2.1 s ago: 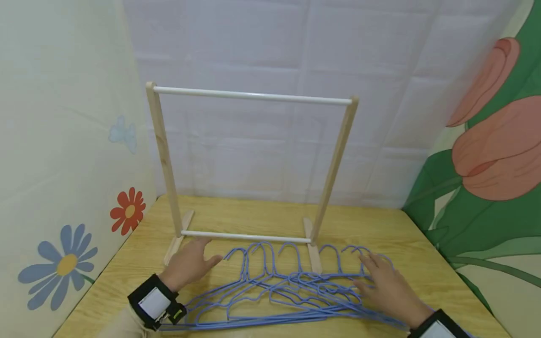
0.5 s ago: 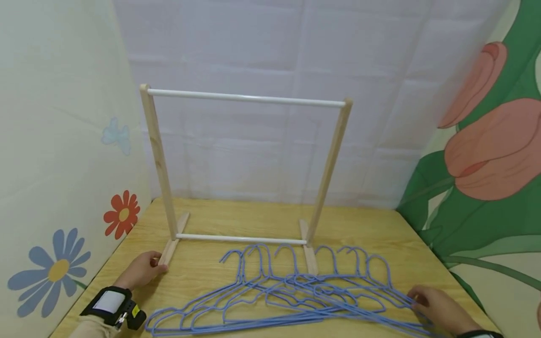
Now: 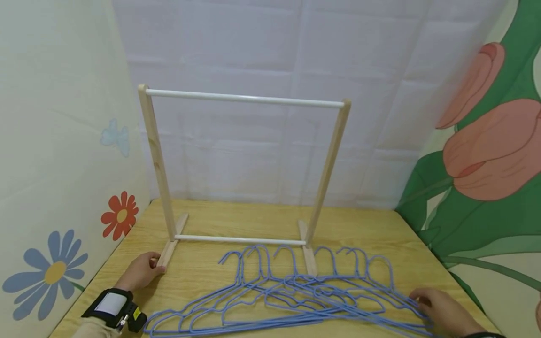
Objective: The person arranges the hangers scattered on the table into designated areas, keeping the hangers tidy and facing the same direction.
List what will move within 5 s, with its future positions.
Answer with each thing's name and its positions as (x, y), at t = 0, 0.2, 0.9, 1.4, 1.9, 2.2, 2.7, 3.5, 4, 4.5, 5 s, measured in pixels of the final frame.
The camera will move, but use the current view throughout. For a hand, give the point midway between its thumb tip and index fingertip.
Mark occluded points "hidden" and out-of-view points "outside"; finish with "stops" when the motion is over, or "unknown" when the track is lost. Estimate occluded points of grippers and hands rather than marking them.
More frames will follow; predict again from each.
blue wire hanger: (385, 300) (386, 300) (386, 296) (383, 291) (383, 290) (384, 290) (378, 285) (364, 259) (340, 242) (322, 199) (314, 167)
right hand: (425, 308) (426, 305) (421, 294) (417, 288) (422, 284) (422, 286) (415, 279) (397, 257) (374, 243) (356, 201) (352, 167)

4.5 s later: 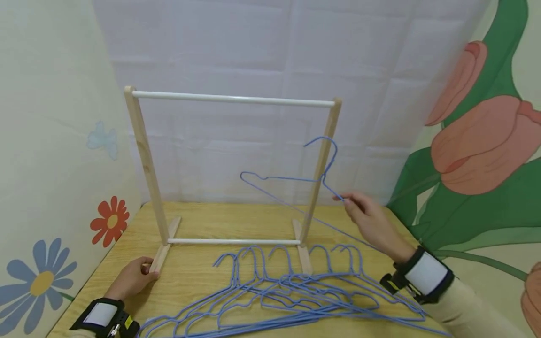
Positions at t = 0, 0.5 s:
blue wire hanger: (316, 199) (308, 167)
right hand: (350, 200) (346, 167)

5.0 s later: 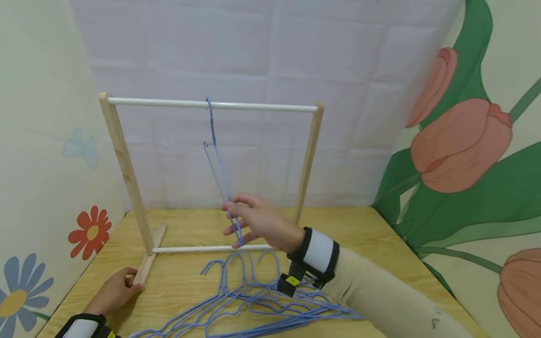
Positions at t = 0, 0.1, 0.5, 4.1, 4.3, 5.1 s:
blue wire hanger: (219, 178) (211, 179) (192, 179) (143, 174) stops
right hand: (235, 209) (227, 210) (203, 210) (223, 219) (233, 229) (299, 259)

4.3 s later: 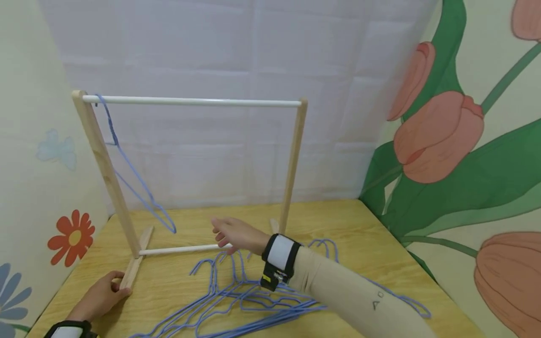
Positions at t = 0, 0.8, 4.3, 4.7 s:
right hand: (222, 227) (288, 254) (424, 307) (409, 288)

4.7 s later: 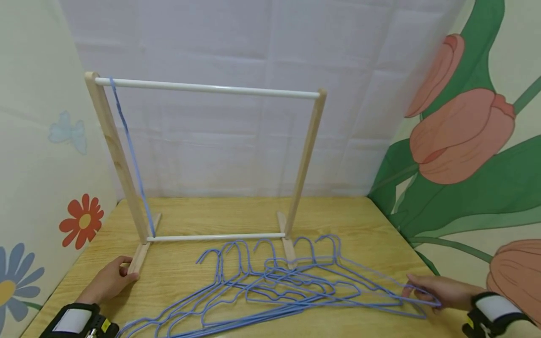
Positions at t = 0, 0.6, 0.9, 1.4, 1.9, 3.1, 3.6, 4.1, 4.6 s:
blue wire hanger: (340, 273) (337, 260) (338, 257) (338, 255) (339, 259) hidden (335, 253) (332, 260) (328, 257)
right hand: (419, 291) (421, 276) (419, 275) (417, 279) (418, 286) unknown

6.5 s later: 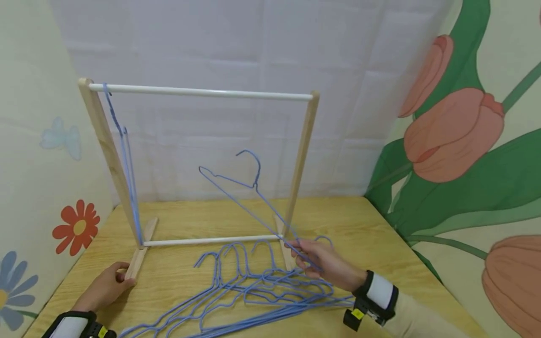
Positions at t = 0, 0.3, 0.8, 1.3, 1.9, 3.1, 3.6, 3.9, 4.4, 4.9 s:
blue wire hanger: (252, 204) (232, 193) (198, 177) (188, 158) (168, 147) (156, 155) (154, 162) (156, 171) stops
right hand: (304, 245) (283, 241) (246, 231) (228, 213) (205, 199) (178, 206) (172, 209) (186, 213) (215, 242) (252, 256)

